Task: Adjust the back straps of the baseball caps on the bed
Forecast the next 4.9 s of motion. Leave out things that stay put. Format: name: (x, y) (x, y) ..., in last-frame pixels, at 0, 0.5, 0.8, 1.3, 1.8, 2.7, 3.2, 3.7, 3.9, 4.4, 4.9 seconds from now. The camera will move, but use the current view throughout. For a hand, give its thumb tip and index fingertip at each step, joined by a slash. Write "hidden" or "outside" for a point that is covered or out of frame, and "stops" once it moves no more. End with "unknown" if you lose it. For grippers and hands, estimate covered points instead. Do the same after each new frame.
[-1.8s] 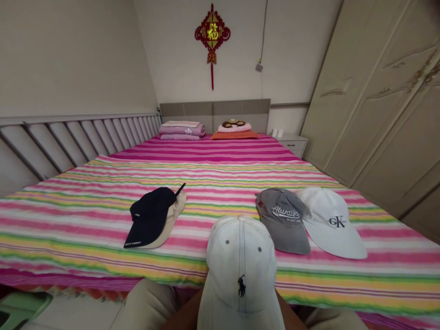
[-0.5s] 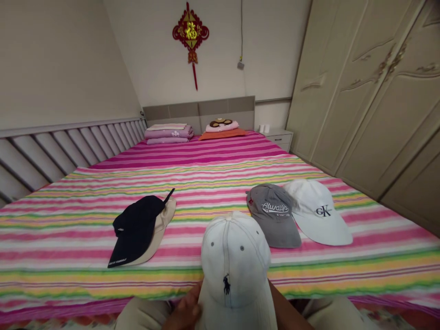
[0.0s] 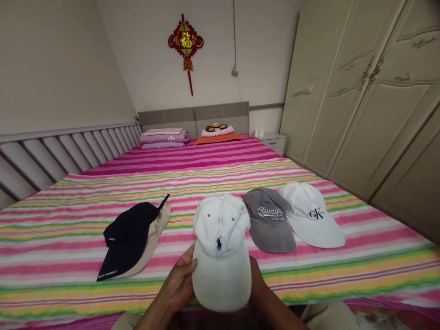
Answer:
white cap with polo logo: (221, 249) (220, 232) (218, 241) (217, 235) (225, 210) (228, 218) stops
left hand: (201, 261)/(205, 237) (202, 245)/(203, 225) (200, 255)/(203, 234) (199, 250)/(201, 229) (214, 224)/(211, 209) (218, 230)/(215, 220) (211, 220)/(208, 215) (213, 216)/(211, 213) (211, 217)/(209, 215) (157, 254)/(157, 249) (109, 285)/(109, 287)
right hand: (232, 252)/(231, 259) (247, 210)/(229, 211) (244, 209)/(225, 211) (250, 221)/(233, 221) (253, 255)/(246, 260) (245, 252)/(245, 261) (241, 253)/(244, 264) (238, 256)/(240, 266) (238, 257)/(240, 269) (232, 272)/(234, 282) (228, 280)/(230, 288)

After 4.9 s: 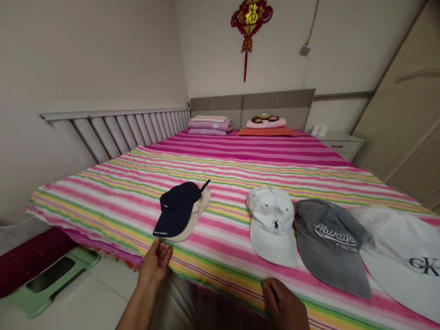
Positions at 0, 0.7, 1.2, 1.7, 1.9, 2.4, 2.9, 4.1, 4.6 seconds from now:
navy baseball cap: (177, 208) (173, 186) (209, 237) (220, 260) (223, 273) (225, 289) (228, 305) (221, 326) outside
left hand: (161, 240)/(161, 242) (162, 213)/(159, 211) (207, 289)/(207, 265) (198, 268)/(199, 272) (186, 245)/(196, 246) (187, 252)/(190, 244) (192, 253)/(200, 248) (217, 254)/(220, 256) (231, 274)/(232, 258)
right hand: (264, 285)/(264, 293) (263, 286)/(263, 292) (237, 230)/(222, 225) (243, 233)/(230, 231) (251, 245)/(238, 244) (266, 269)/(256, 261) (267, 288)/(259, 273) (241, 264)/(241, 275) (232, 257)/(240, 270)

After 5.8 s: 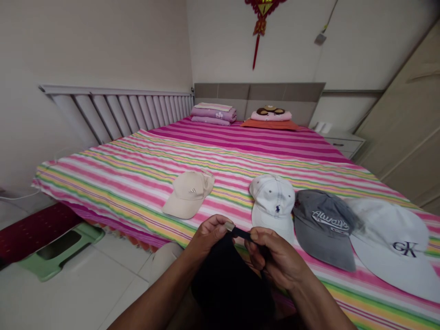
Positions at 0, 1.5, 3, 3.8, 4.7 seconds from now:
left hand: (227, 228)/(230, 224) (230, 236)/(229, 228) (235, 244)/(233, 234) (230, 235)/(231, 233) (233, 240)/(232, 236)
right hand: (251, 236)/(254, 245) (242, 233)/(246, 244) (244, 241)/(245, 247) (242, 239)/(243, 249) (238, 236)/(242, 245)

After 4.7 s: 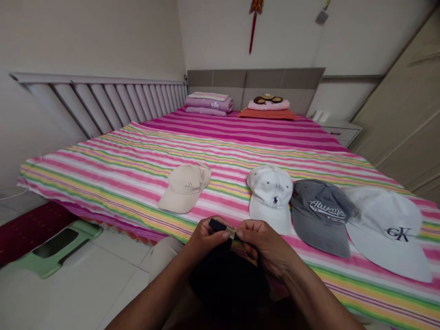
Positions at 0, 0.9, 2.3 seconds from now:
left hand: (230, 234)/(229, 229) (231, 246)/(229, 230) (214, 227)/(219, 217)
right hand: (234, 231)/(239, 239) (234, 234)/(240, 242) (253, 247)/(252, 251)

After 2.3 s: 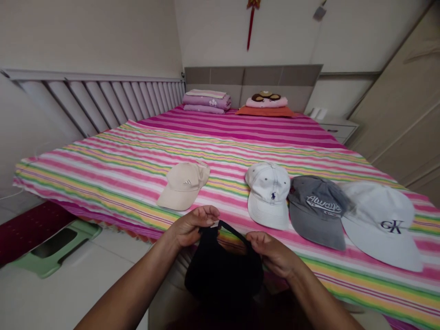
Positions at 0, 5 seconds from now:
navy baseball cap: (223, 269) (224, 221)
left hand: (213, 223)/(218, 214) (196, 235)/(198, 212)

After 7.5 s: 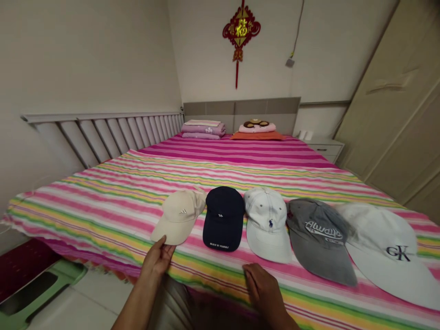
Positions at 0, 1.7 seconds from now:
beige baseball cap: (178, 215) (275, 303)
left hand: (167, 237)/(166, 230) (234, 265)/(239, 254)
right hand: (249, 274)/(242, 270) (319, 324)/(302, 299)

